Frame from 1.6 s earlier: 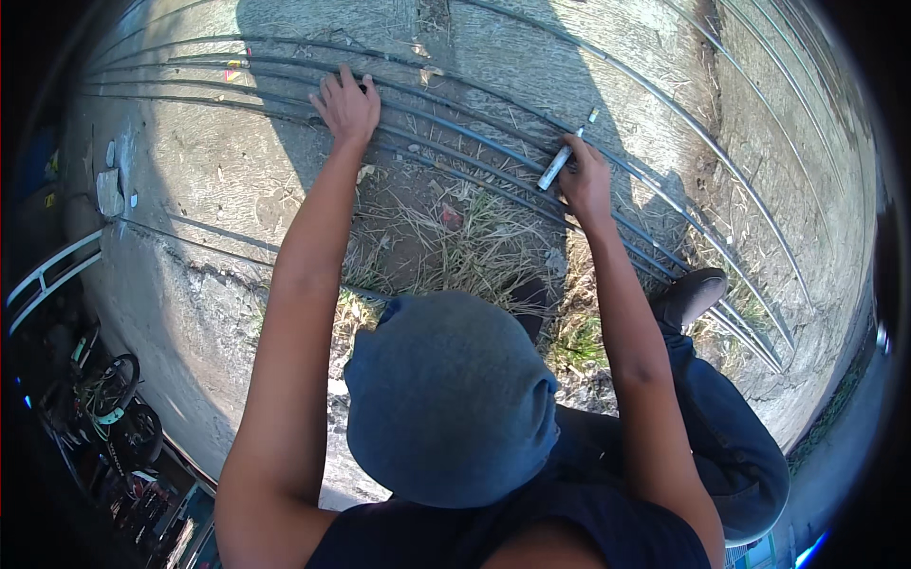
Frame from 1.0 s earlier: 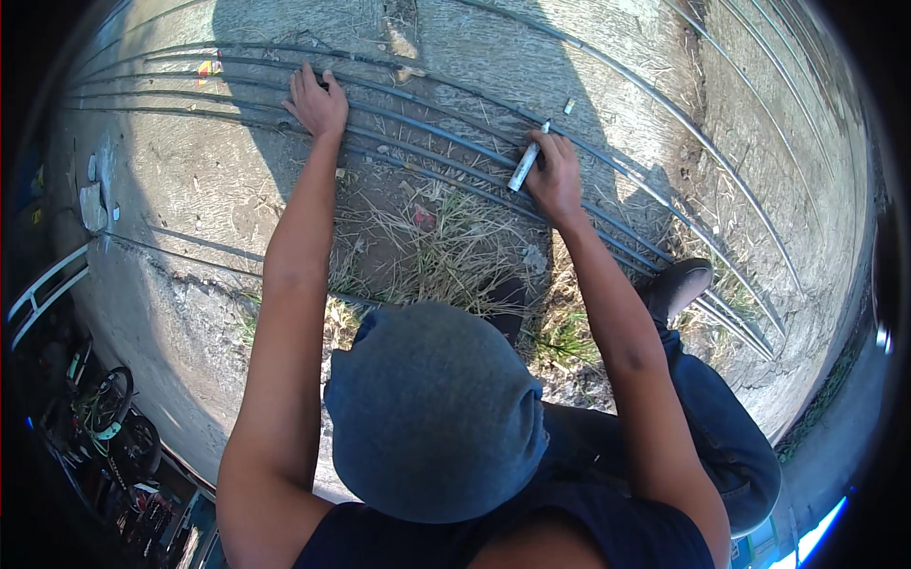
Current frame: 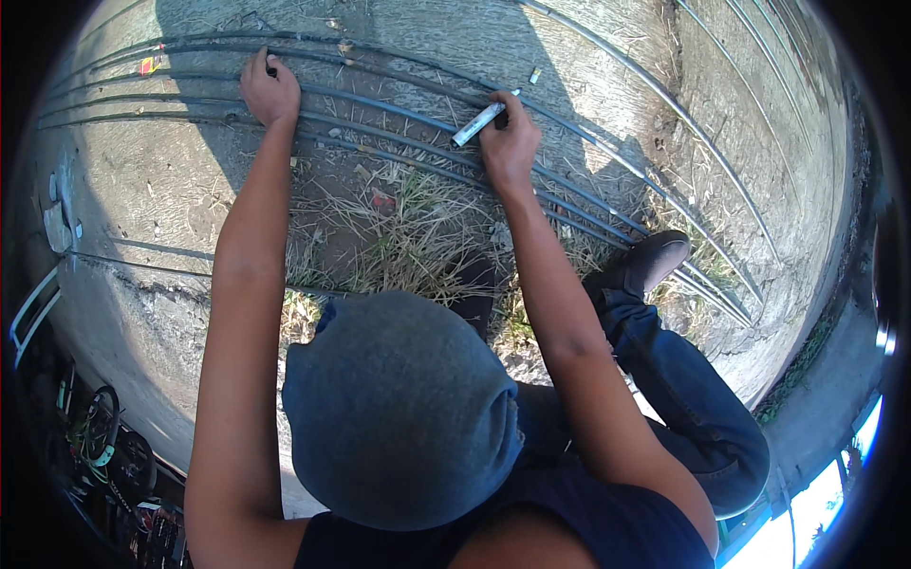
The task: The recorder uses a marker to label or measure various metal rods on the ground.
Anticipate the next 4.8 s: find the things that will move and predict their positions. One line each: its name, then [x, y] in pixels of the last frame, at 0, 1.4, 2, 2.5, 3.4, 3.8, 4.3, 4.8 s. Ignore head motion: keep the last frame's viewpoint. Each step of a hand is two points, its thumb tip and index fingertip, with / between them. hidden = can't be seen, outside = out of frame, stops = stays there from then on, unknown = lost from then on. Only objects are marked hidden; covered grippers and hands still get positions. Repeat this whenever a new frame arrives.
white marker pen: [483, 119] [474, 110] [493, 95] [489, 88] [484, 93] stops
shorter metal rod: [399, 77] [396, 63] [401, 65] [404, 66] [411, 69] stops
left hand: [272, 56]/[265, 46] [271, 55]/[266, 42] [273, 55]/[269, 38] [292, 56]/[295, 35] [315, 53]/[315, 37] [330, 59]/[340, 42] [323, 62]/[343, 45] [319, 62]/[341, 42]
right hand: [492, 119]/[492, 98] [479, 103]/[480, 86] [497, 88]/[500, 71] [496, 88]/[495, 64] [492, 92]/[491, 70] stops

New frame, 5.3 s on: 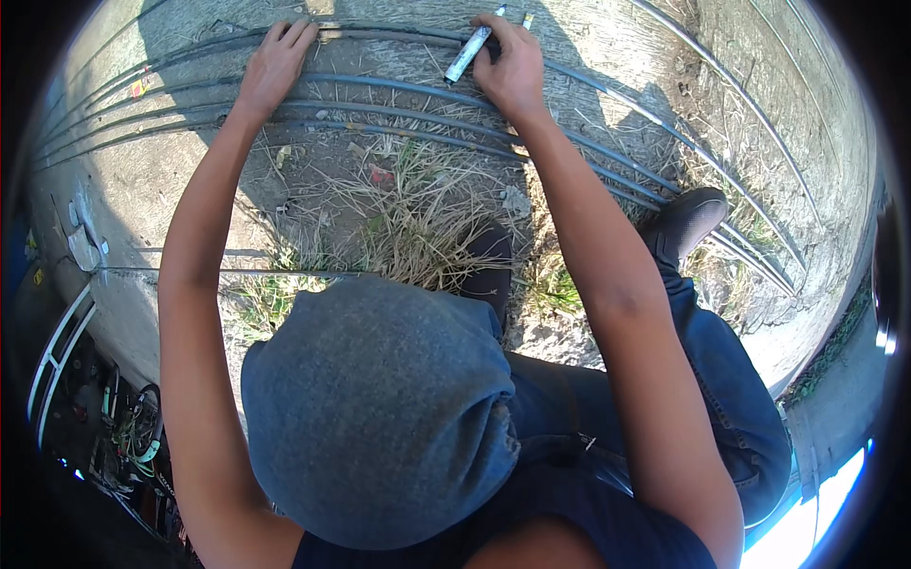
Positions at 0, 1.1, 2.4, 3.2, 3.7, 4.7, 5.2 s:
left hand: [298, 46]/[314, 24] [306, 44]/[316, 23] [305, 44]/[317, 24] [313, 41]/[318, 24] [305, 45]/[318, 22] [302, 44]/[316, 23] [321, 41]/[319, 24]

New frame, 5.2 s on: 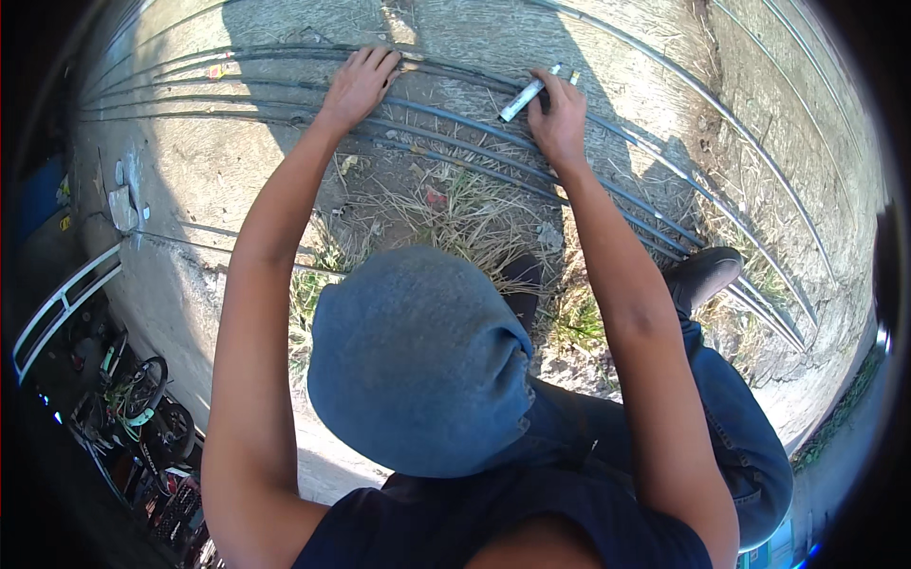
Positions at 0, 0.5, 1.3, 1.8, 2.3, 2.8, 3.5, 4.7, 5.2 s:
white marker pen: [527, 95] [603, 28] hidden hidden hidden hidden hidden [159, 75] [167, 76]
shorter metal rod: [458, 77] [415, 91] [415, 91] [415, 91] [415, 91] [415, 91] [415, 91] [415, 91] [174, 67]
left hand: [397, 71]/[396, 56] [345, 58]/[342, 43] [188, 507]/[186, 479] unknown
right hand: [536, 95]/[531, 71] [593, 21]/[597, 4] unknown

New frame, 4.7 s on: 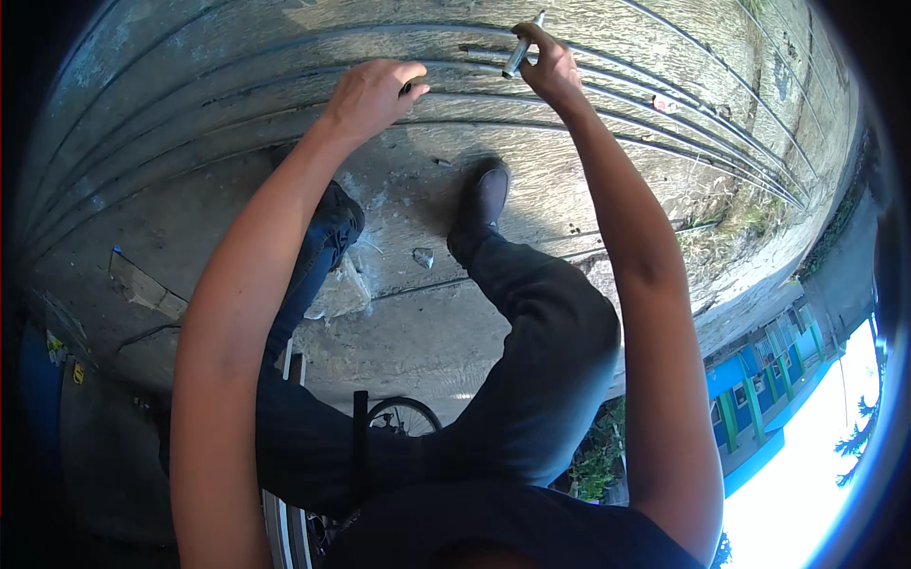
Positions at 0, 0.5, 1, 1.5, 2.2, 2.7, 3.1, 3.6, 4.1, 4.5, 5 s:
white marker pen: [521, 48] [504, 46] [485, 32] [492, 32] [494, 32] [520, 41] [540, 28] [515, 12] stops
shorter metal rod: [648, 84] [635, 80] [630, 74] [640, 81] [634, 78] [639, 81] [631, 76] stops
left hand: [424, 89]/[418, 73] [459, 63]/[459, 28] [451, 38]/[443, 21] [453, 33]/[446, 21] [456, 35]/[447, 21] [467, 37]/[456, 25] [462, 32]/[457, 23] stops
right hand: [518, 55]/[513, 28] [496, 59]/[494, 33] [483, 39]/[480, 22] [490, 41]/[487, 20] [492, 39]/[490, 17] [513, 47]/[518, 28] [516, 25]/[514, 13] [480, 18]/[485, 19] stops

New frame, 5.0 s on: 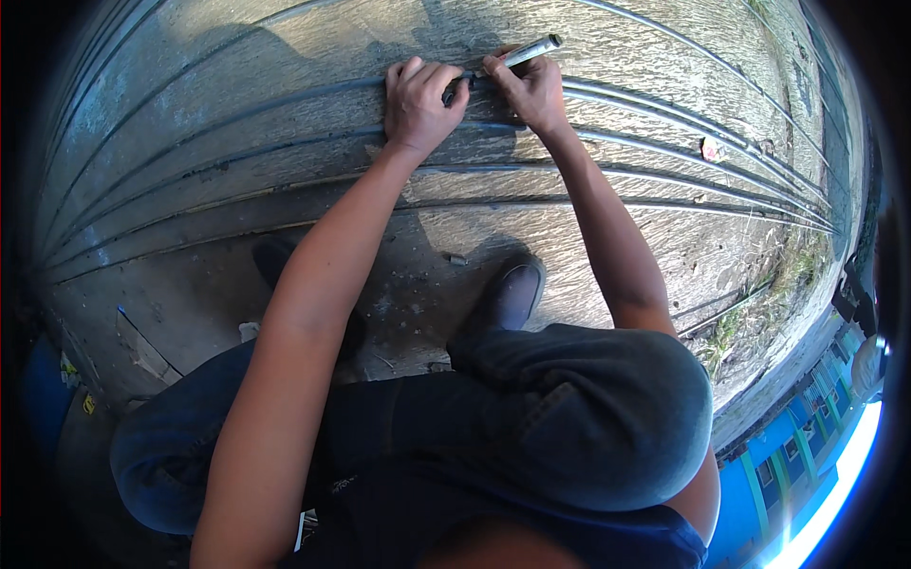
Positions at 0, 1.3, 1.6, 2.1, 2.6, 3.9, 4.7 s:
white marker pen: [527, 53] [528, 53] [521, 53] [528, 53] [525, 54] [556, 105] [401, 98]
shorter metal rod: [673, 118] [673, 118] [673, 118] [673, 118] [673, 118] [664, 118] [583, 102]
left hand: [463, 82]/[459, 76] [465, 82]/[458, 75] [463, 81]/[457, 75] [464, 80]/[458, 74] [459, 80]/[457, 75] [387, 103]/[394, 94] [241, 88]/[245, 79]
right hand: [484, 62]/[489, 65] [485, 61]/[492, 62] [482, 64]/[490, 63] [485, 61]/[491, 61] [482, 62]/[489, 60] [555, 104]/[541, 78] [412, 95]/[380, 83]

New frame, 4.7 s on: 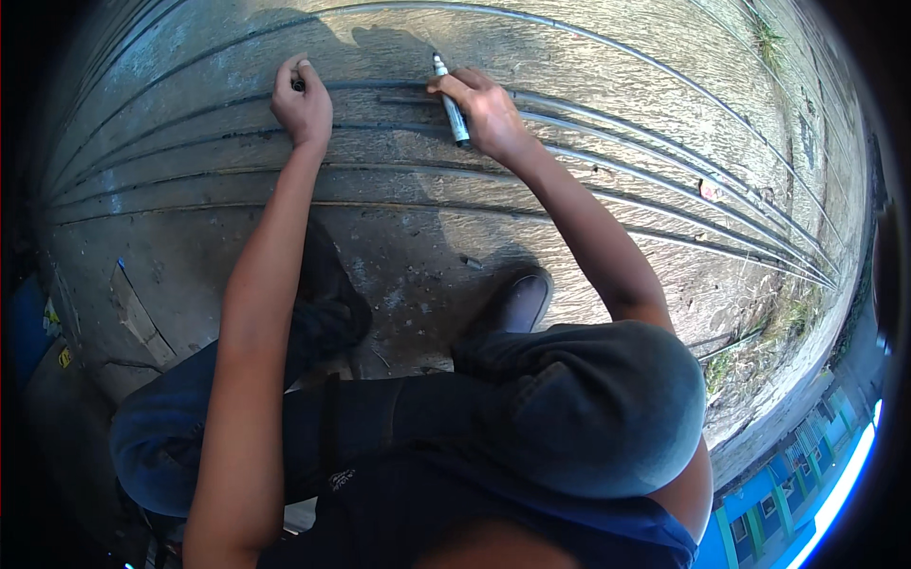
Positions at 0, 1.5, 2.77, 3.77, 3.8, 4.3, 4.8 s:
white marker pen: [451, 102] [612, 147] [620, 142] [523, 118] stops
shorter metal rod: [609, 132] [517, 111] [468, 93] [441, 91] stops
left hand: [306, 61]/[311, 54] [345, 111]/[343, 83] [267, 96]/[243, 90] [249, 100]/[226, 94] stops
right hand: [461, 102]/[436, 85] [611, 141]/[604, 125] [602, 132]/[623, 120] [514, 110]/[524, 95] stops

